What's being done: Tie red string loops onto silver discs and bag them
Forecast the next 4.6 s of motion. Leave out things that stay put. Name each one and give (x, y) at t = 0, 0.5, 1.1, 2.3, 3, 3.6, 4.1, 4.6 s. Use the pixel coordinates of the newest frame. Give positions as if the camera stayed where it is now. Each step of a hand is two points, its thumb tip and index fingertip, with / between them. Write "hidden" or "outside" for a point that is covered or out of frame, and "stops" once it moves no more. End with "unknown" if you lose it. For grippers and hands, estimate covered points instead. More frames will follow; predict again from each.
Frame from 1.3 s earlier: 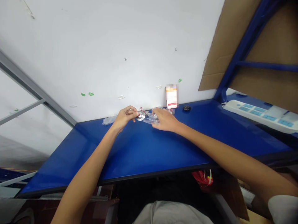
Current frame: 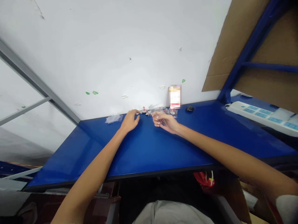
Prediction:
small clear plastic bag: (158, 117) (156, 119) (163, 114) (156, 129) (157, 129) (157, 129) (158, 126) (153, 123)
silver disc with red loop: (138, 114) (135, 116) (132, 106) (148, 125) (152, 124) (154, 127) (158, 124) (153, 123)
left hand: (139, 116)/(141, 114) (135, 116)/(136, 116) (133, 106)/(131, 110) (148, 125)/(146, 121) (150, 122)/(149, 120) (154, 128)/(153, 123) (153, 122)/(154, 123) (151, 114)/(152, 116)
right hand: (156, 119)/(155, 117) (156, 124)/(152, 121) (162, 112)/(156, 115) (154, 130)/(151, 130) (156, 131)/(149, 129) (154, 136)/(147, 130) (155, 127)/(152, 126) (153, 122)/(147, 122)

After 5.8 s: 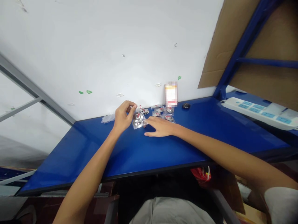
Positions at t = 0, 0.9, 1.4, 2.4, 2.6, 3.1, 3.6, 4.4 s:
small clear plastic bag: (138, 119) (152, 121) (154, 122) (144, 116) (144, 115) (144, 113) (147, 118) (147, 118)
silver disc with red loop: (138, 116) (153, 122) (154, 121) (145, 116) (144, 114) (144, 114) (147, 119) (149, 118)
left hand: (137, 106)/(137, 108) (145, 113)/(146, 113) (144, 113)/(147, 111) (143, 111)/(143, 113) (141, 110)/(139, 114) (139, 108)/(142, 111) (145, 113)/(144, 106) (144, 114)/(144, 114)
right hand: (145, 135)/(144, 128) (145, 121)/(144, 123) (146, 127)/(145, 123) (147, 121)/(148, 116) (148, 120)/(146, 112) (147, 121)/(147, 112) (148, 115)/(149, 116) (152, 114)/(148, 113)

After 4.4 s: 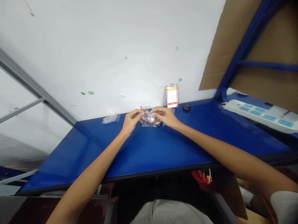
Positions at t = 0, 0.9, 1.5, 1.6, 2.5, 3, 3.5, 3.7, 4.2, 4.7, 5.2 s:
small clear plastic bag: hidden hidden hidden hidden hidden (119, 117) (117, 110) (136, 103) (153, 114) (152, 116) (152, 116)
left hand: (145, 115)/(145, 115) (147, 117)/(148, 117) (147, 117)/(144, 115) (146, 117)/(146, 115) (135, 112)/(138, 109) (119, 122)/(117, 120) (115, 106)/(116, 108) (134, 105)/(135, 106) (151, 116)/(150, 118) (149, 114)/(150, 114) (150, 114)/(150, 117)
right hand: (153, 115)/(150, 114) (156, 115)/(149, 116) (158, 115)/(150, 111) (159, 113)/(153, 108) (155, 121)/(150, 123) (155, 117)/(150, 119) (155, 118)/(150, 118) (153, 117)/(149, 111) (149, 123)/(150, 102) (153, 123)/(151, 108) (153, 123)/(151, 104)

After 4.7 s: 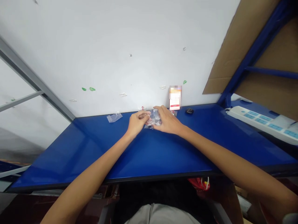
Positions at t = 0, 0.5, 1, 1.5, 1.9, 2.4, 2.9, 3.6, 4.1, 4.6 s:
left hand: (151, 115)/(151, 115) (152, 116)/(151, 119) (155, 116)/(156, 118) (154, 118)/(154, 117) (155, 119)/(155, 120) (156, 121)/(155, 119) (156, 120)/(154, 123) (157, 121)/(148, 126) (137, 114)/(139, 111) (144, 107)/(144, 109)
right hand: (154, 124)/(153, 109) (154, 124)/(153, 105) (156, 123)/(152, 112) (154, 122)/(153, 114) (153, 123)/(152, 114) (154, 124)/(151, 114) (153, 126)/(149, 115) (154, 123)/(153, 118) (154, 123)/(154, 118) (156, 120)/(157, 115)

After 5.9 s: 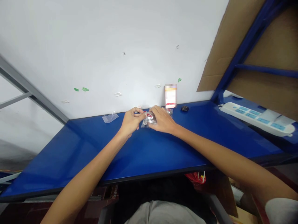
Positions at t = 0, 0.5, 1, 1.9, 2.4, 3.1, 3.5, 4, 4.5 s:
silver disc with red loop: (150, 116) (154, 117) (151, 122) hidden hidden hidden hidden hidden hidden
silver disc with red loop: hidden hidden (139, 111) (132, 117) (137, 112) (147, 119) (149, 119) stops
left hand: (149, 115)/(143, 115) (142, 111)/(140, 109) (136, 116)/(141, 112) (133, 117)/(133, 117) (137, 110)/(135, 108) (147, 119)/(147, 120) (145, 116)/(149, 119) (150, 119)/(149, 120) (149, 117)/(143, 118)

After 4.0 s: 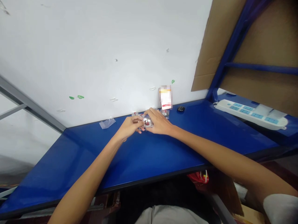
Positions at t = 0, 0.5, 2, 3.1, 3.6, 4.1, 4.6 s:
small clear plastic bag: (148, 122) (147, 122) (145, 122) (145, 120) (145, 122) (145, 120) (132, 114)
silver disc with red loop: (148, 122) (148, 122) (145, 124) (145, 122) (144, 121) (145, 119) (132, 114)
left hand: (147, 122)/(146, 123) (146, 120)/(140, 121) (144, 117)/(144, 116) (143, 118)/(144, 114) (139, 117)/(143, 118) (144, 118)/(144, 118) (129, 111)/(130, 111)
right hand: (145, 127)/(144, 117) (146, 127)/(142, 116) (145, 116)/(145, 118) (146, 117)/(145, 114) (148, 115)/(147, 116) (146, 117)/(147, 115) (159, 101)/(159, 101)

